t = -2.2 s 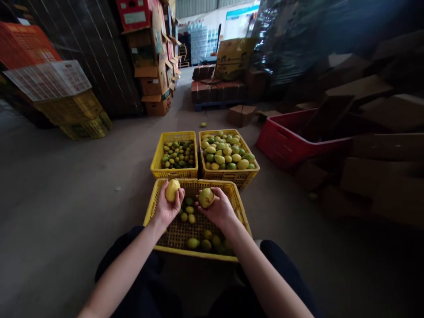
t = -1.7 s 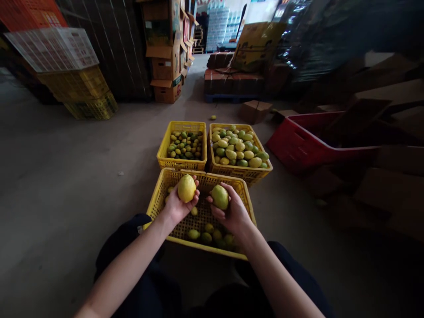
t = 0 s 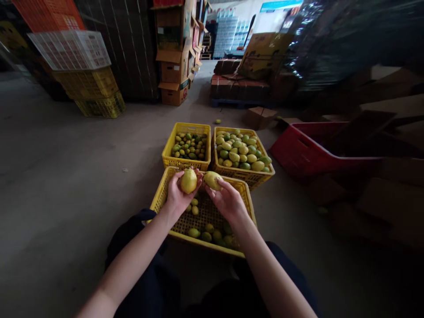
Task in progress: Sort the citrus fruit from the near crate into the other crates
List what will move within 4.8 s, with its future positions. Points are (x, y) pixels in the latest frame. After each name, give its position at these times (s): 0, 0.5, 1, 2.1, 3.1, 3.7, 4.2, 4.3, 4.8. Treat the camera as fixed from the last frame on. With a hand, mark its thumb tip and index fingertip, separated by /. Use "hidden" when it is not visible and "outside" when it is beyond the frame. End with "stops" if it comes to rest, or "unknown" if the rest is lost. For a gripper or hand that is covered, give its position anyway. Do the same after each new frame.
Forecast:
large yellow lemon: (189, 181) (185, 182) (185, 183) (193, 187) (218, 176) (213, 188) stops
yellow-green lemon: (213, 180) (205, 180) (205, 180) hidden (201, 174) (196, 182) stops
right hand: (216, 179)/(216, 175) (210, 183)/(210, 181) (209, 184)/(210, 180) (188, 194)/(194, 179) (210, 183)/(218, 169) (214, 174)/(209, 188) (214, 173)/(208, 190) stops

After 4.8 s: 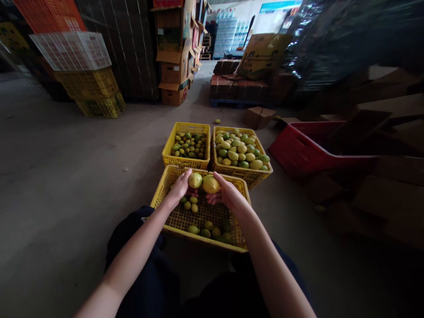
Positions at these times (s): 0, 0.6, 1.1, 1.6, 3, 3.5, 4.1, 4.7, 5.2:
large yellow lemon: (211, 184) (214, 173) (215, 173) (211, 175) (224, 182) (227, 181) (245, 200) (247, 160) (248, 145)
yellow-green lemon: (195, 180) (197, 170) (198, 171) (195, 171) (187, 174) (199, 185) hidden hidden hidden
left hand: (193, 167)/(196, 178) (200, 172)/(193, 165) (200, 174)/(193, 165) (190, 167)/(191, 165) (185, 166)/(195, 160) (199, 181)/(205, 180) (183, 162)/(188, 163) (193, 175)/(195, 179) (187, 177)/(187, 186)
right hand: (211, 171)/(207, 188) (208, 180)/(218, 169) (208, 181)/(220, 172) (219, 175)/(216, 170) (228, 174)/(215, 165) (233, 173)/(227, 166) (248, 191)/(243, 184) unknown

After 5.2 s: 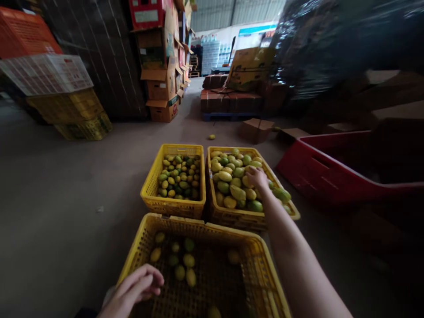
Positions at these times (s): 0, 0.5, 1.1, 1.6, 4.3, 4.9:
large round yellow lemon: (233, 256) (233, 256) hidden hidden outside outside
small pale yellow lemon: (191, 277) (191, 277) (191, 277) (191, 277) (186, 261) (171, 248)
left hand: (154, 268)/(159, 278) (160, 272)/(163, 281) outside/(143, 299) outside/(133, 299) (192, 259)/(198, 275) (146, 295)/(168, 293)
right hand: (247, 169)/(251, 164) (258, 189)/(259, 182) (218, 266)/(220, 260) (218, 256)/(214, 253) outside outside

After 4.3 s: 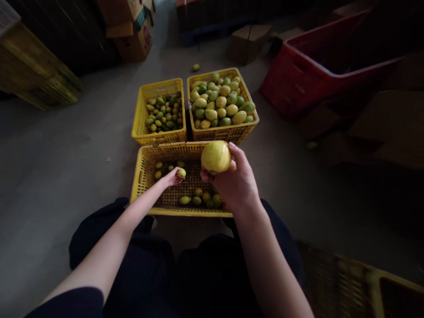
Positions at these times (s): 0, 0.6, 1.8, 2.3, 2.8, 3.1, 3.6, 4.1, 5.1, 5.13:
large round yellow lemon: (216, 157) (178, 167) (177, 159) (176, 159) (178, 164) (174, 166) (175, 159) (178, 158) (172, 159) (172, 159)
small pale yellow lemon: (182, 173) (161, 161) (165, 156) (165, 157) (166, 161) (163, 164) (164, 160) (167, 160) (162, 155) (162, 155)
left hand: (180, 164)/(185, 171) (141, 163)/(155, 163) (138, 169)/(144, 155) (137, 169)/(144, 155) (136, 170)/(151, 165) (133, 164)/(154, 175) (148, 173)/(150, 155) (151, 176)/(148, 159) (138, 160)/(141, 155) (139, 160)/(142, 155)
right hand: (226, 142)/(209, 147) (168, 171)/(173, 164) (161, 179)/(171, 151) (160, 180)/(171, 152) (160, 179)/(170, 158) (161, 165)/(167, 171) (160, 166)/(169, 156) (162, 176)/(176, 154) (167, 166)/(170, 156) (167, 166)/(170, 156)

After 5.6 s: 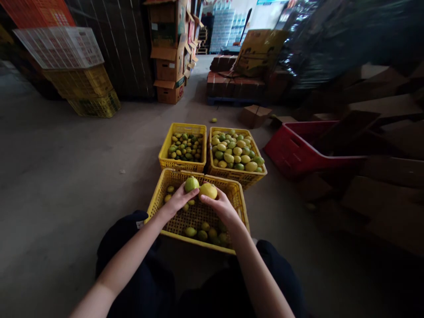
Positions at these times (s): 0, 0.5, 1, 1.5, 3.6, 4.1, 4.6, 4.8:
large round yellow lemon: (208, 192) (210, 188) (216, 187) (225, 196) hidden hidden hidden hidden
left hand: (199, 189)/(197, 183) (193, 181)/(193, 181) (187, 180)/(190, 179) (195, 191)/(197, 189) (185, 194)/(187, 194) (177, 202)/(175, 196) (174, 203)/(172, 198) (174, 202)/(172, 199)
right hand: (200, 196)/(203, 186) (212, 187)/(210, 182) (221, 182)/(217, 180) (228, 185)/(228, 188) (238, 149)/(238, 150) (218, 215)/(221, 214) (201, 229)/(203, 225) (204, 220)/(206, 219)

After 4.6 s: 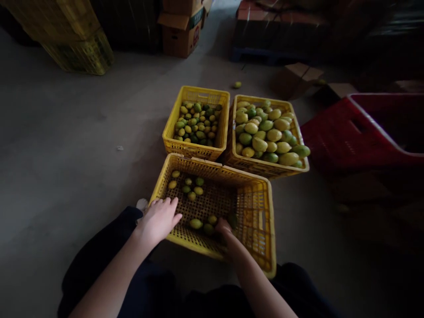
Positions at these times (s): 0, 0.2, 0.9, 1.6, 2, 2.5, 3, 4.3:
large green lemon: hidden hidden (296, 219) (297, 234) (291, 235) (282, 235) (267, 255) (244, 227)
small pale green lemon: (186, 189) (186, 189) (186, 189) hidden hidden (202, 178) (211, 224) (201, 200)
left hand: (179, 211)/(176, 200) (179, 211)/(176, 201) (172, 215)/(168, 204) (194, 197)/(190, 187) (200, 199)/(196, 197) (201, 182)/(215, 182) (222, 208)/(234, 232) (197, 189)/(214, 205)
right hand: (208, 224)/(211, 221) (213, 216)/(215, 215) (317, 209)/(296, 201) (300, 212)/(289, 209) (296, 213)/(286, 209) (291, 216)/(290, 216) (271, 227)/(258, 228) (248, 213)/(241, 220)

